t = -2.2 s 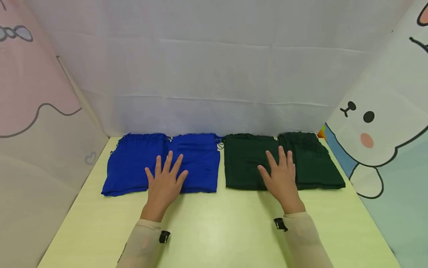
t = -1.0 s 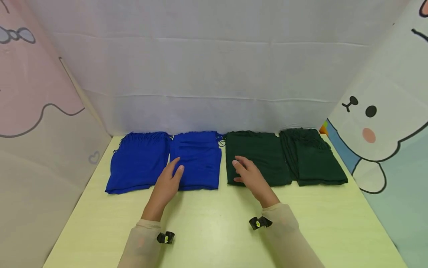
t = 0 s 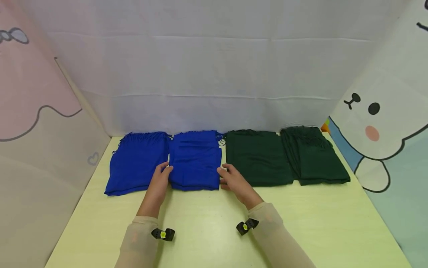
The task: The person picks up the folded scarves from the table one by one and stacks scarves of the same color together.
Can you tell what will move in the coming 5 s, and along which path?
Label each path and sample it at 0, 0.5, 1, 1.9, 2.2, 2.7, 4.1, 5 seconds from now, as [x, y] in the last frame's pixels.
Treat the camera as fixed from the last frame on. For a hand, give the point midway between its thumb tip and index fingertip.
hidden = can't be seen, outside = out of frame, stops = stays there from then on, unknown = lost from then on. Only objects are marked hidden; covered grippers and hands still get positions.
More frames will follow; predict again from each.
folded blue scarf: [195, 161] [197, 161] [196, 160] [196, 157] [196, 156] [196, 160] [196, 163] [193, 171]
left hand: [168, 164] [170, 161] [170, 162] [174, 164] [175, 166] [173, 169] [176, 174] [171, 182]
right hand: [219, 167] [217, 169] [218, 170] [216, 172] [216, 169] [212, 165] [206, 172] [203, 182]

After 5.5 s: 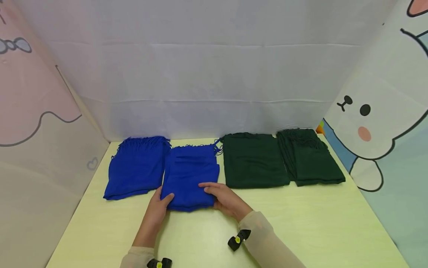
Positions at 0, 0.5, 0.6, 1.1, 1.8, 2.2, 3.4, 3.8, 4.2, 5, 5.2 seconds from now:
left hand: [168, 189] [165, 192] [163, 191] [158, 190] [102, 187] [95, 184] [113, 174] [113, 175] [113, 177] stops
right hand: [200, 187] [200, 191] [203, 190] [209, 186] [198, 185] [198, 184] [173, 180] [166, 185] [156, 184] [158, 171] [156, 169]

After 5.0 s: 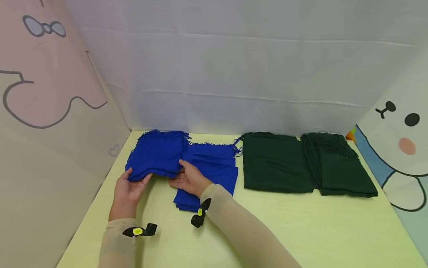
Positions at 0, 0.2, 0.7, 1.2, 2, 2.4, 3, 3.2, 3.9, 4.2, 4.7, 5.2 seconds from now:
folded blue scarf: [156, 155] [157, 156] [157, 156] [156, 157] [155, 158] [153, 159] [152, 156] [153, 154] [183, 150] [195, 150] [219, 148] [211, 148]
left hand: [131, 167] [132, 170] [135, 169] [130, 169] [133, 168] [131, 165] [128, 158] [127, 156] [156, 147] [169, 145] [194, 141] [186, 142]
right hand: [177, 166] [174, 163] [170, 163] [171, 162] [170, 160] [172, 157] [173, 151] [174, 148] [203, 147] [215, 148] [239, 149] [232, 147]

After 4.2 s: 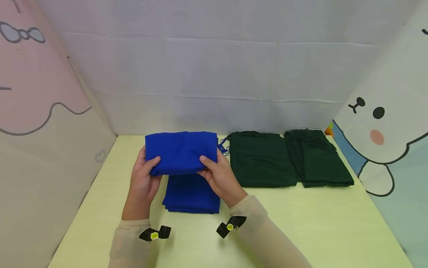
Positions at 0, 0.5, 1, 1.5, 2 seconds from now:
folded blue scarf: [182, 151] [205, 148] [198, 148] [200, 145] [200, 130]
left hand: [155, 148] [180, 142] [172, 143] [174, 139] [175, 122]
right hand: [202, 148] [225, 148] [218, 147] [219, 143] [217, 130]

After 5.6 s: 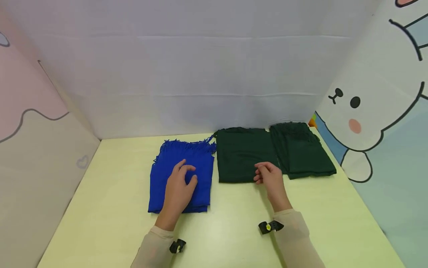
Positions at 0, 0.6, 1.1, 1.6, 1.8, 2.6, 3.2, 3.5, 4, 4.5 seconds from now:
left hand: [195, 173] [217, 163] [220, 162] [222, 158] [227, 159] [225, 158] [223, 159] [221, 158] [221, 164] [229, 171]
right hand: [256, 166] [278, 166] [278, 166] [278, 166] [278, 166] [281, 168] [271, 163] [267, 159] [266, 166] [269, 173]

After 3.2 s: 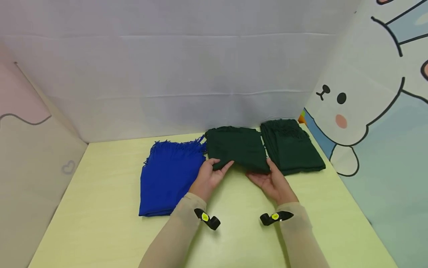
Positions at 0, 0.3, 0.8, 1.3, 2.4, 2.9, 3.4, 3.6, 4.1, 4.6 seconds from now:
folded dark green scarf: [237, 150] [236, 152] [237, 155] [240, 162] [242, 171] stops
left hand: [215, 159] [213, 158] [213, 164] [221, 170] [221, 188] [217, 187] [227, 181] [236, 176] [266, 164] [273, 164]
right hand: [262, 161] [258, 157] [258, 165] [261, 171] [266, 181] [278, 180] [295, 180] [300, 179] [314, 178] [325, 176]

